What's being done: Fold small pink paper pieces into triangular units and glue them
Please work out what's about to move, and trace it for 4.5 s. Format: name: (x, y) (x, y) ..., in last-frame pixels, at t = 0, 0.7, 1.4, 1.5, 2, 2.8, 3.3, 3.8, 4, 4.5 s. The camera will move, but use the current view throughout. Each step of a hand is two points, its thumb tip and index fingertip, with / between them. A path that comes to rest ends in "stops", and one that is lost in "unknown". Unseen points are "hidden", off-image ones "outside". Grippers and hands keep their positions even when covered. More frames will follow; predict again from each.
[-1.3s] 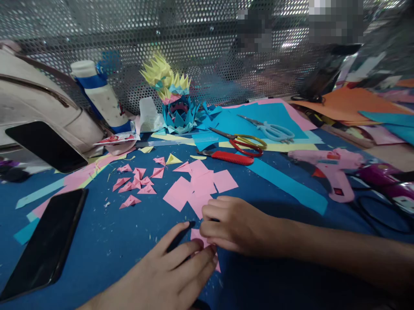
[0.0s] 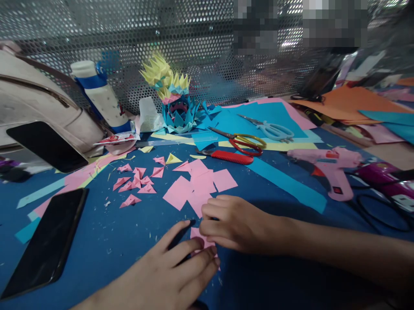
left hand: outside/(221, 260) (216, 308)/(221, 267) (213, 303)/(224, 276) (213, 302)/(224, 277) (211, 297)/(222, 276) (210, 295)/(222, 276) (201, 296)/(214, 264) outside/(214, 264) (208, 304)/(219, 264) outside/(218, 263)
right hand: (204, 235)/(210, 235) (205, 236)/(210, 235) (205, 237)/(209, 234) (207, 233)/(208, 233) (216, 245)/(211, 249) (222, 236)/(216, 231) (220, 252)/(217, 248) (205, 238)/(205, 239) (206, 240)/(203, 238) (211, 241)/(208, 245)

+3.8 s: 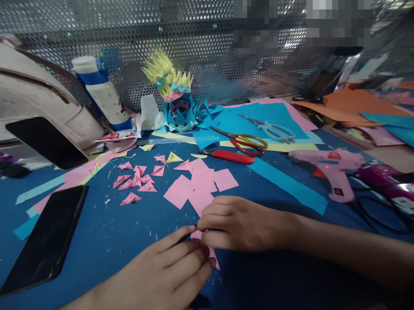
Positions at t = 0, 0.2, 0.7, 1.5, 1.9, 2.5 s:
left hand: outside/(215, 263) (209, 303)/(220, 263) outside/(218, 262) (207, 277)/(218, 263) (220, 306)/(222, 267) (214, 283)/(220, 265)
right hand: (206, 237)/(205, 238) (207, 239)/(204, 237) (212, 240)/(209, 245) (221, 248)/(208, 238) (216, 245)/(203, 235) (215, 241)/(195, 226)

